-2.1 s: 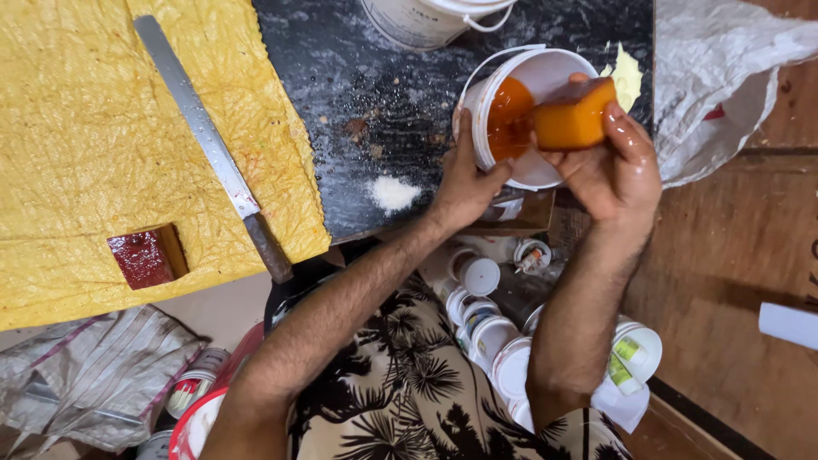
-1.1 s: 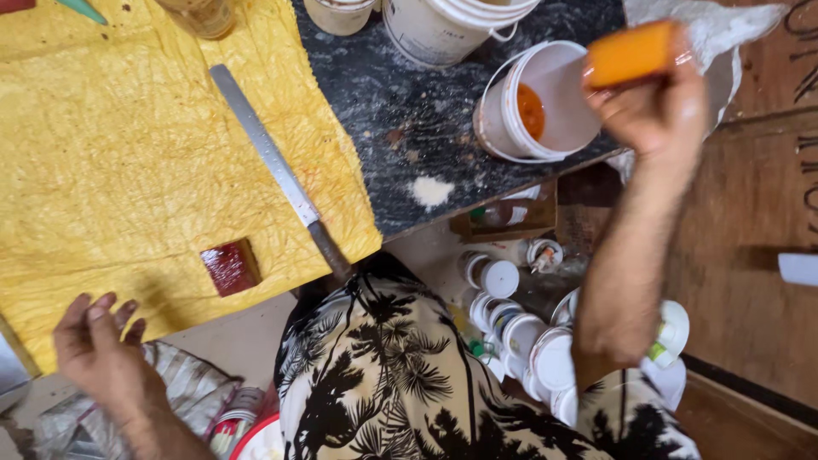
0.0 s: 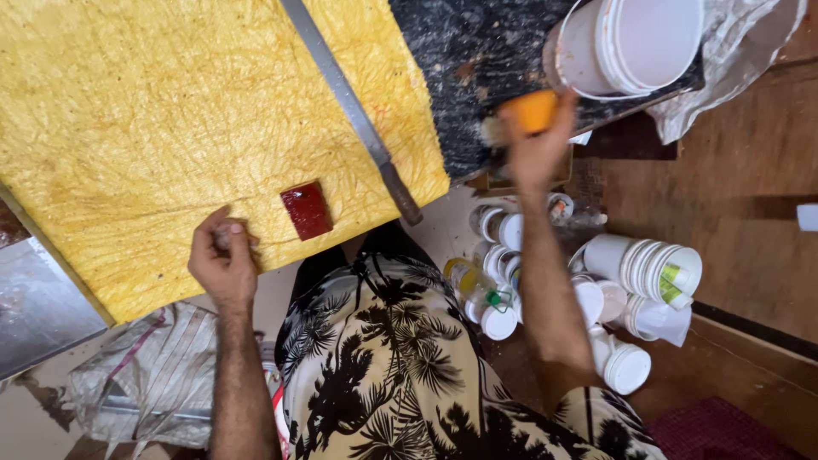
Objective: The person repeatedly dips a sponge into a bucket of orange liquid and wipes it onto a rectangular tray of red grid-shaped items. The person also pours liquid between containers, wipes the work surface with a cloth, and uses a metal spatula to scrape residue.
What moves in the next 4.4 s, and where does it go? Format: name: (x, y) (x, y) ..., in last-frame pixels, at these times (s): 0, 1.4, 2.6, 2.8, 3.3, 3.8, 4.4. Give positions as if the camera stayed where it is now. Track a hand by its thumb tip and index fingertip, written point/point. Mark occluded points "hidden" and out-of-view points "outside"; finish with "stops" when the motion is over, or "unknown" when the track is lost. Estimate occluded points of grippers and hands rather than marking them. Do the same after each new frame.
white plastic syrup bucket: (624, 45) (624, 45) (624, 45) (624, 45) (624, 45) (576, 97) (335, 136)
red-topped sponge cake piece: (529, 112) (518, 114) outside stops
red-topped sponge cake piece: (307, 210) (307, 210) (307, 210) (431, 195) (744, 159) hidden hidden
left hand: (233, 224)/(228, 209) (285, 233)/(271, 206) (109, 417)/(89, 393) (222, 388)/(217, 362) (622, 123)/(555, 89) (557, 160)/(528, 86) (339, 224)/(262, 160)
right hand: (503, 112)/(566, 83) (514, 89)/(533, 81) (237, 234)/(250, 184) (347, 199)/(389, 150) (775, 150)/(782, 138) (558, 97)/(588, 57) (324, 150)/(320, 136)

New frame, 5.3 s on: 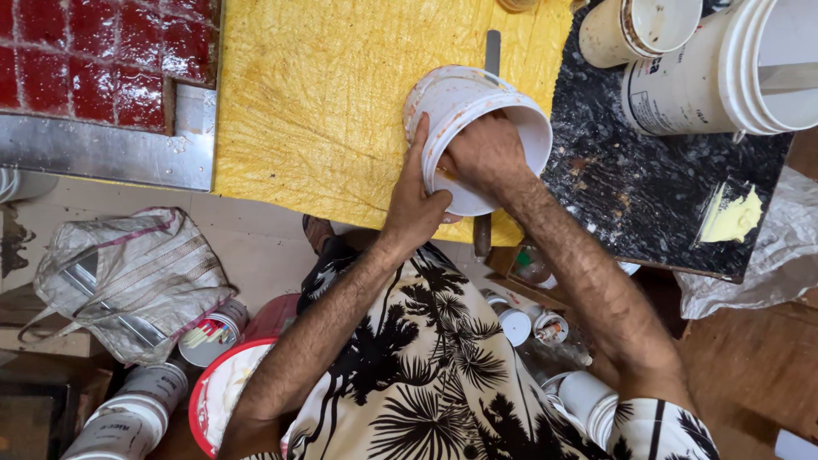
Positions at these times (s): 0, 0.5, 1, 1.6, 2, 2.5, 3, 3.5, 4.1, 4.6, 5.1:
white plastic syrup bucket: (478, 138) (466, 135) (467, 137) (470, 135) (468, 135) (468, 133) (463, 129) (436, 97) (433, 93) (435, 95) (456, 97)
red-topped sponge cake piece: hidden hidden (456, 148) (460, 144) (463, 141) (466, 138) (468, 132) (490, 101) (466, 88) (435, 102) (522, 74)
left hand: (445, 199)/(423, 113) (437, 199)/(412, 117) (440, 198)/(416, 115) (443, 194)/(417, 116) (439, 196)/(417, 115) (443, 191)/(417, 112) (440, 189)/(408, 108) (417, 143)/(386, 90) (407, 134)/(376, 102) (407, 135)/(376, 104) (438, 138)/(413, 96)
right hand: (447, 156)/(452, 133) (430, 147)/(446, 117) (451, 129)/(443, 119) (437, 157)/(437, 121) (433, 156)/(435, 122) (473, 130)/(471, 111) (481, 122)/(470, 98) (536, 92)/(481, 63) (495, 81)/(458, 51) (425, 91)/(425, 55) (562, 57)/(522, 35)

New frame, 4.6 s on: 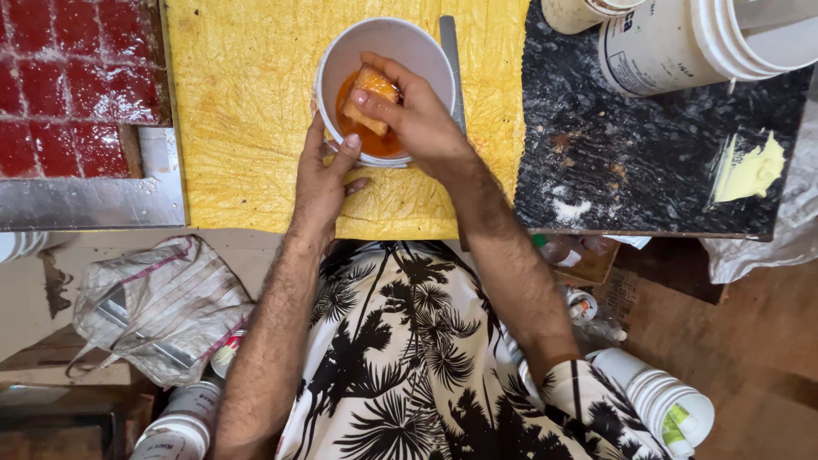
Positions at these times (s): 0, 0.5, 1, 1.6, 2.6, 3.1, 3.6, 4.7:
white plastic syrup bucket: (385, 91) (405, 89) (427, 104) (428, 112) (423, 114) (427, 116) (424, 113) (433, 110)
red-topped sponge cake piece: (372, 101) (329, 67) outside (679, 214) (661, 204) (670, 204) (687, 208) (711, 215)
left hand: (354, 138)/(324, 110) (386, 136)/(360, 96) (397, 156)/(373, 123) (386, 159)/(366, 130) (386, 156)/(365, 132) (389, 160)/(366, 132) (384, 156)/(361, 128) (388, 154)/(365, 124)
right hand: (357, 92)/(358, 53) (473, 35)/(436, 17) (599, 133)/(545, 103) (581, 206)/(646, 207) (574, 197)/(623, 194) (571, 202)/(644, 196) (646, 200)/(677, 202) (626, 212)/(683, 219)

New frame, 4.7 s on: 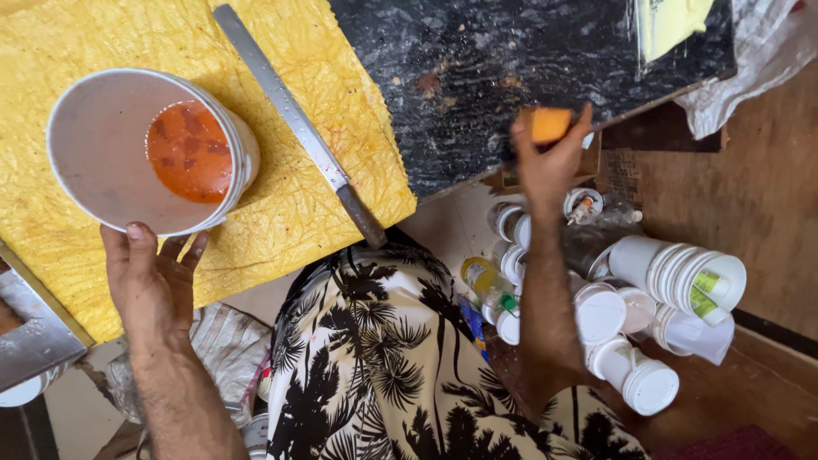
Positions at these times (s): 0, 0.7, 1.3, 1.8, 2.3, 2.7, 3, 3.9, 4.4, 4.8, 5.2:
white plastic syrup bucket: (151, 153) (154, 158) (174, 142) (296, 94) (296, 94) (296, 94) (296, 94) (296, 94) (296, 94) (296, 94) (324, 88)
red-topped sponge cake piece: (546, 125) (418, 93) (472, 152) (103, 270) (68, 259) (67, 242) (23, 320) stops
metal tray of red glazed cake squares: (26, 326) (26, 326) (26, 326) (26, 326) (26, 326) (26, 326) (26, 326) outside outside (17, 215) (17, 215)
left hand: (133, 224)/(117, 191) (131, 228)/(126, 204) (130, 242)/(108, 215) (36, 421)/(28, 371) (31, 425)/(29, 386) (42, 391)/(58, 367) (47, 341)/(61, 334) outside outside (116, 231)/(103, 210) outside
right hand: (520, 127)/(586, 108) (407, 111)/(450, 47) (473, 148)/(489, 120) (77, 290)/(80, 217) (74, 291)/(54, 221) (68, 282)/(61, 197) (22, 261)/(37, 186) (62, 201)/(79, 118) (35, 189)/(78, 113) (324, 158)/(371, 121) (363, 128)/(372, 105)

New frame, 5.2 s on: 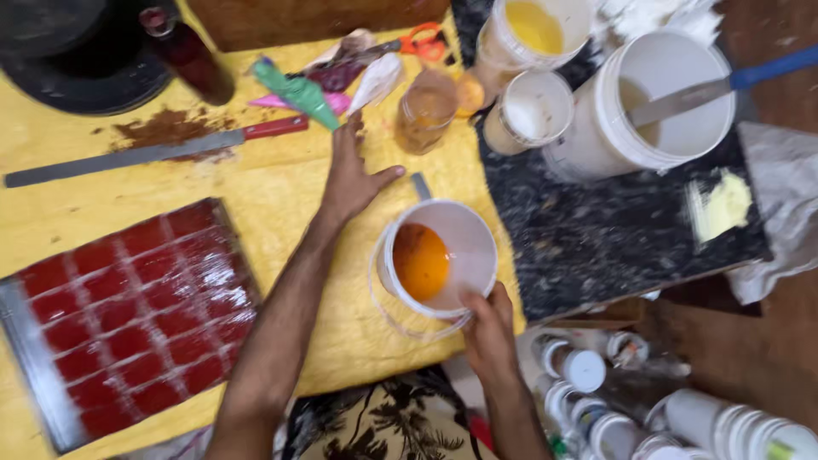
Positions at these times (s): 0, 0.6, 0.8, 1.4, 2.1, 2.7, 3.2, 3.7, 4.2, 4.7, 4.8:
white plastic syrup bucket: (437, 259) (598, 267) (590, 286) (606, 259) (494, 211) (449, 223) (389, 243) (378, 250) (367, 245) (357, 245) (356, 250)
clear orange-stained plastic jar: (422, 120) (422, 120) (422, 120) (466, 142) (410, 265) (392, 274) (384, 273) (387, 266) (386, 268) hidden hidden
small translucent plastic cup: (432, 95) (491, 46) (507, 89) (488, 107) stops
left hand: (403, 170)/(357, 109) (473, 35)/(466, 24) (505, 63)/(496, 56) (481, 168)/(471, 106) (406, 295)/(373, 244) (383, 316)/(340, 266) (370, 317)/(326, 269) (373, 318)/(326, 266) (377, 316)/(328, 266) (365, 323)/(346, 279) (373, 324)/(355, 279)
right hand: (466, 294)/(472, 277) (626, 307)/(637, 294) (621, 325)/(631, 311) (646, 294)/(671, 290) (511, 266)/(548, 273) (444, 310)/(471, 320) (409, 321)/(408, 323) (397, 325)/(403, 324) (376, 317)/(395, 306) (379, 322)/(379, 319) (382, 322)/(379, 324)

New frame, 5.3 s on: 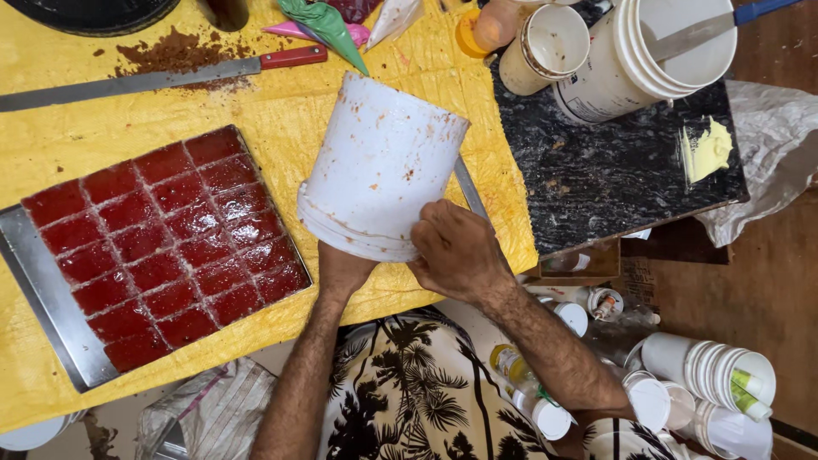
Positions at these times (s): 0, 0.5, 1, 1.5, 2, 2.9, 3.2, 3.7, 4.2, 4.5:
white plastic syrup bucket: (381, 166) (376, 170) (372, 170) (384, 158) (393, 107) stops
small translucent plastic cup: (497, 23) (497, 23) (497, 23) (497, 23) (497, 23) (497, 23) (497, 23) (497, 23) (471, 12) (420, 62)
left hand: (392, 247)/(373, 214) (389, 247)/(370, 219) (384, 244)/(364, 221) (387, 256)/(340, 206) (392, 265)/(352, 212) (391, 264)/(346, 215) (387, 264)/(343, 213) (386, 263)/(339, 211) (387, 263)/(335, 219) (385, 261)/(332, 217)
right hand: (419, 250)/(426, 239) (416, 252)/(421, 240) (418, 250)/(420, 243) (425, 200)/(442, 177) (413, 170)/(408, 185) (392, 265)/(360, 239) (394, 252)/(372, 259) (408, 265)/(391, 257) (455, 36)/(464, 22) (451, 40)/outside

